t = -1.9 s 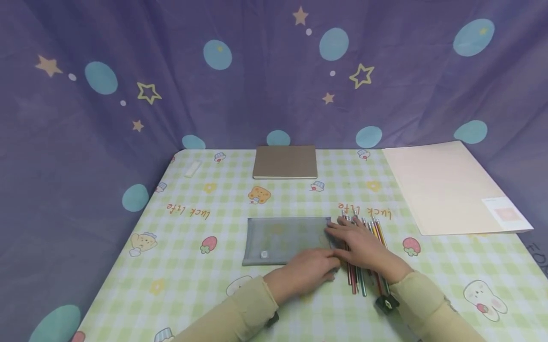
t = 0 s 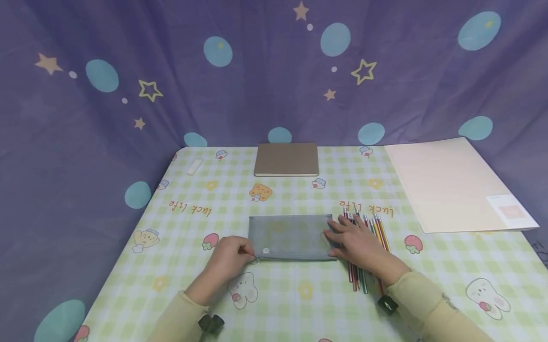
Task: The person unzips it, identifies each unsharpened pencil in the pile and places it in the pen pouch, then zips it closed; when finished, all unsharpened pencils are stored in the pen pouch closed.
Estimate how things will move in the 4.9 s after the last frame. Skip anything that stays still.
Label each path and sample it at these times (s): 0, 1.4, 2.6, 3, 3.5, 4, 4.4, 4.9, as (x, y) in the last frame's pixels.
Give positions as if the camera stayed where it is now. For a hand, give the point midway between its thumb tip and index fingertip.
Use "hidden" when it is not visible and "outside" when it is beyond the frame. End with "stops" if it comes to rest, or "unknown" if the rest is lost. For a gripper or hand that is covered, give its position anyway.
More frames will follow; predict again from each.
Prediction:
gray mesh pen pouch: (291, 237) (292, 237) (284, 226) stops
left hand: (248, 258) (254, 241) (269, 253) (273, 262) (277, 262) (291, 258) (295, 260) (293, 266)
right hand: (321, 243) (320, 243) (308, 245) (304, 248) (300, 257) (295, 257) (295, 258) (296, 262)

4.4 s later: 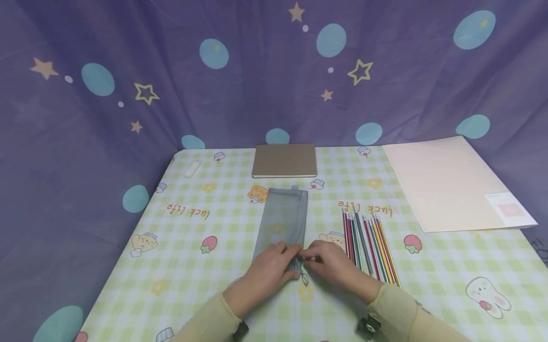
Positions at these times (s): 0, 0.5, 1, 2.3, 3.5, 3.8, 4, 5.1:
left hand: (294, 262) (292, 268) (295, 271) stops
right hand: (294, 260) (295, 264) (296, 261) (341, 229) (339, 239) stops

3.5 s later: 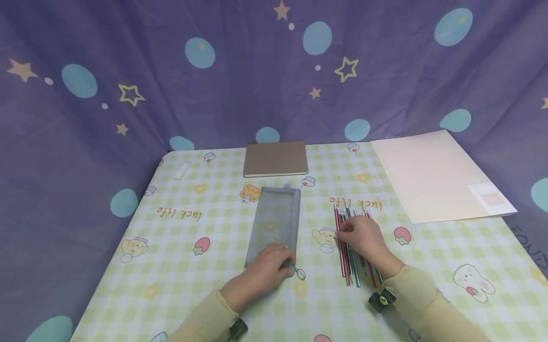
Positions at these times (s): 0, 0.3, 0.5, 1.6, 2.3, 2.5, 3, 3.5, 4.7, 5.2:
dark red striped pencil: (340, 243) (338, 243) (338, 243) (335, 238) (327, 232) (320, 232) (305, 233) (297, 231) (290, 239) (289, 234)
right hand: (331, 234) (331, 236) (331, 236) (329, 236) (320, 224) (314, 223) (298, 225) (290, 222) (285, 242) (286, 245)

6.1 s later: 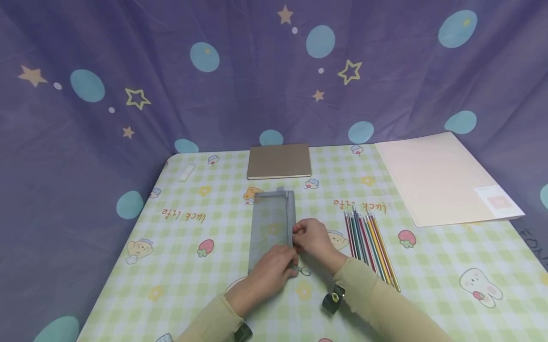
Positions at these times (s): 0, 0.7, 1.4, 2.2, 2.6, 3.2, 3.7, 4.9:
red striped pencil: (352, 250) (352, 250) (352, 250) (353, 252) (346, 250) (346, 250) (336, 240) (300, 219)
right hand: (287, 237) (288, 236) (331, 227) (342, 232) (339, 235) (337, 239) (329, 225) (293, 215)

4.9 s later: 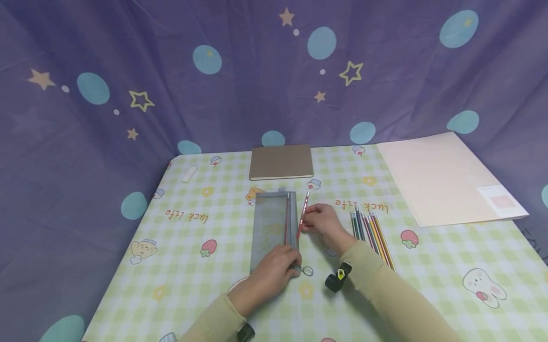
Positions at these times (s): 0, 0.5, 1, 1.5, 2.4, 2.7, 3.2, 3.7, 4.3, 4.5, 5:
red striped pencil: (302, 219) (292, 229) (290, 231) stops
green striped pencil: (360, 251) (360, 251) (360, 251) (360, 251) (360, 251) (360, 251) (362, 253) (360, 252) (359, 252) (359, 252) (360, 239)
right hand: (296, 216) (290, 221) (288, 222) (286, 222) (340, 220) (351, 225) (352, 230) (351, 234) (349, 234) (349, 234) (353, 223)

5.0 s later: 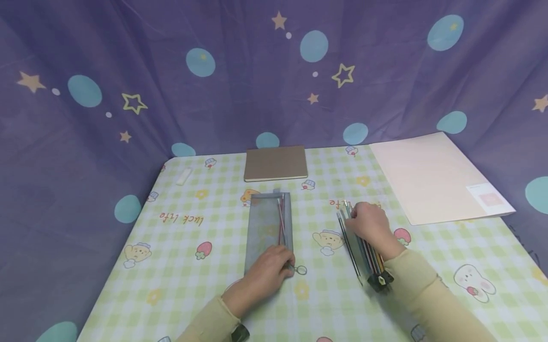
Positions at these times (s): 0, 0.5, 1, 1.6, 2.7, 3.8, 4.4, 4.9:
green striped pencil: (354, 237) (332, 226) (307, 221) (296, 228) (283, 232) stops
right hand: (347, 223) (330, 208) (308, 205) (292, 214) (283, 232) (312, 226) (350, 223) (357, 227)

